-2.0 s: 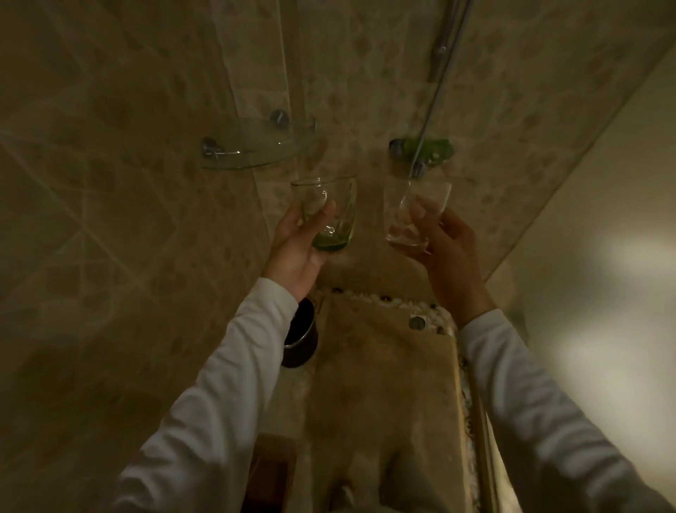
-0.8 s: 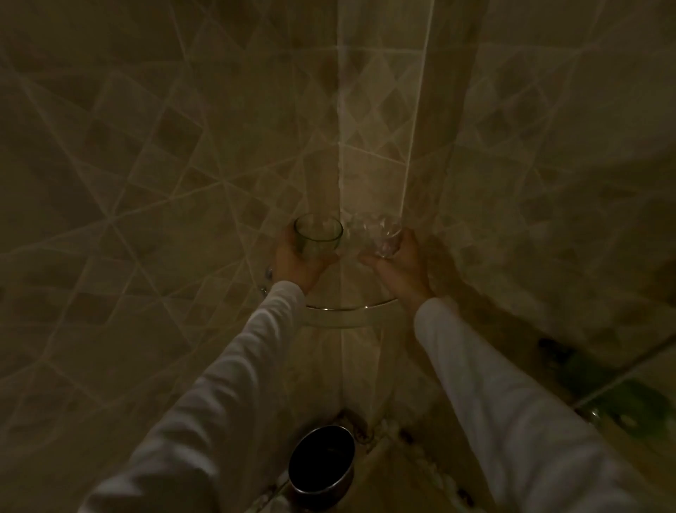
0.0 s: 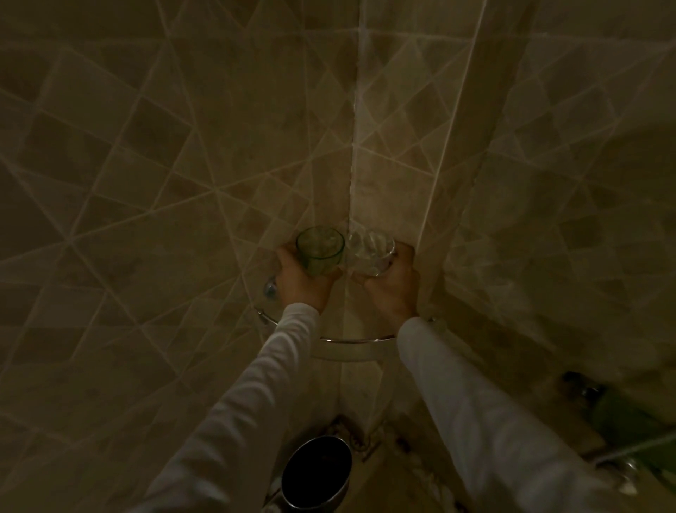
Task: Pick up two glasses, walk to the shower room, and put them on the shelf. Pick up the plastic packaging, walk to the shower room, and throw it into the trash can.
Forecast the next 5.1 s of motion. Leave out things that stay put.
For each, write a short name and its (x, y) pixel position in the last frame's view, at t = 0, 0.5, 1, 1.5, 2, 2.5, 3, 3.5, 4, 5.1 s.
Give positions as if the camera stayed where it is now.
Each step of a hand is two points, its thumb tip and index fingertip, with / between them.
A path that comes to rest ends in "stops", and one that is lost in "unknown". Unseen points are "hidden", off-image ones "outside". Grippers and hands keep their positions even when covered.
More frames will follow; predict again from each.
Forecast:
left hand: (344, 269)/(301, 251) (349, 267)/(299, 250) (348, 270)/(297, 253) (290, 283)/(286, 280) outside unknown
right hand: (344, 270)/(386, 244) (343, 269)/(384, 254) (341, 274)/(371, 257) (339, 273)/(375, 223) (185, 456)/(188, 361) unknown

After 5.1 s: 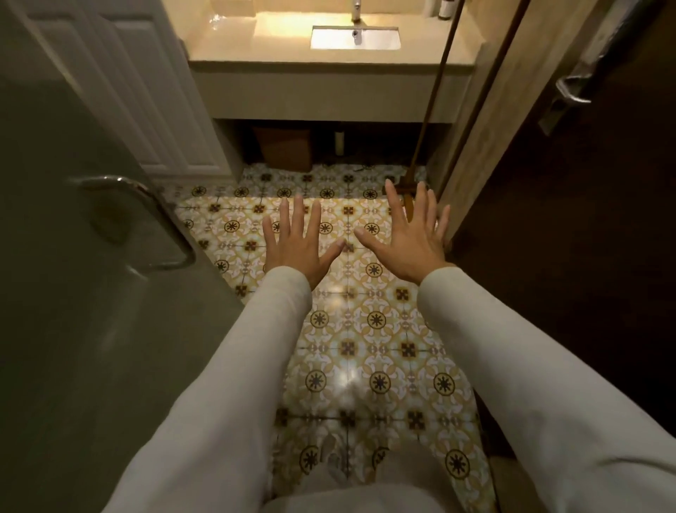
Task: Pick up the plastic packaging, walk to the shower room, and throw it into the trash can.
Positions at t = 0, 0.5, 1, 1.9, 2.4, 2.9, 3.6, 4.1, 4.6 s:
clear plastic packaging: (225, 31) (225, 31) (225, 31) (225, 31) (225, 31) (225, 31) (225, 31) (226, 25) (261, 2)
left hand: (341, 238)/(313, 201) (366, 149)/(338, 126) (339, 97)/(312, 79) (257, 30)/(236, 19) (248, 6)/(227, 2) (224, 4)/(208, 1) (213, 22)/(207, 21) (219, 24)/(211, 20) outside/(242, 0)
right hand: (359, 227)/(391, 184) (383, 137)/(404, 107) (355, 84)/(367, 59) (277, 21)/(287, 2) outside outside (232, 23)/(249, 25) (237, 19)/(234, 19) outside

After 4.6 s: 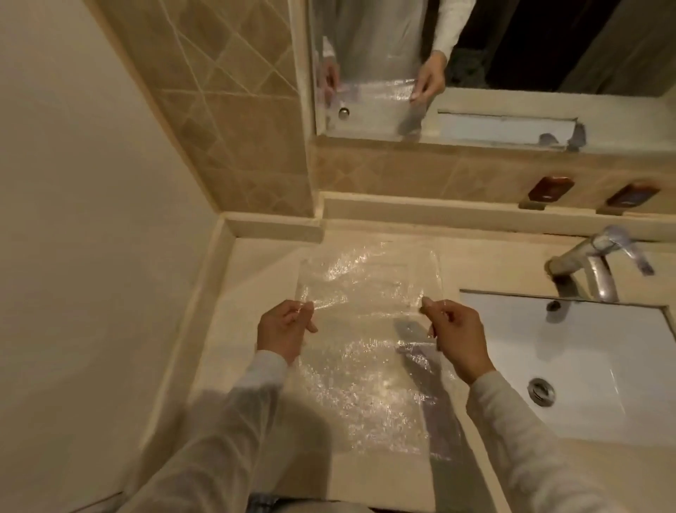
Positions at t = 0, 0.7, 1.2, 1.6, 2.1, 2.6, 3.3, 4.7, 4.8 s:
clear plastic packaging: (368, 344) (376, 336) (381, 398) outside outside outside hidden hidden hidden
left hand: (313, 301)/(309, 314) (305, 218)/(310, 234) (372, 353)/(371, 348) (430, 453)/(442, 444) outside outside unknown
right hand: (425, 297)/(420, 315) (451, 340)/(448, 374) (448, 464)/(436, 467) outside outside unknown

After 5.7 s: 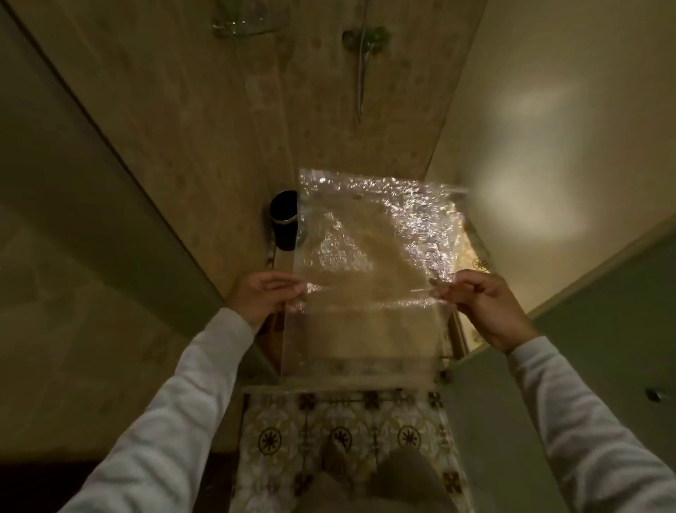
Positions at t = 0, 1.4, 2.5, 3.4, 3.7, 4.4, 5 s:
clear plastic packaging: (370, 281) (415, 86) (339, 43) (317, 51) (311, 82) (294, 124) (292, 165)
left hand: (300, 292)/(302, 283) (383, 93)/(370, 80) (304, 60)/(309, 42) (304, 60)/(287, 46) (302, 87)/(279, 80) (296, 136)/(287, 141) (290, 182)/(286, 187)
right hand: (440, 295)/(441, 287) (447, 90)/(442, 87) (364, 35)/(362, 26) (316, 42)/(305, 56) (318, 77)/(317, 84) (293, 111)/(289, 111) (297, 147)/(296, 155)

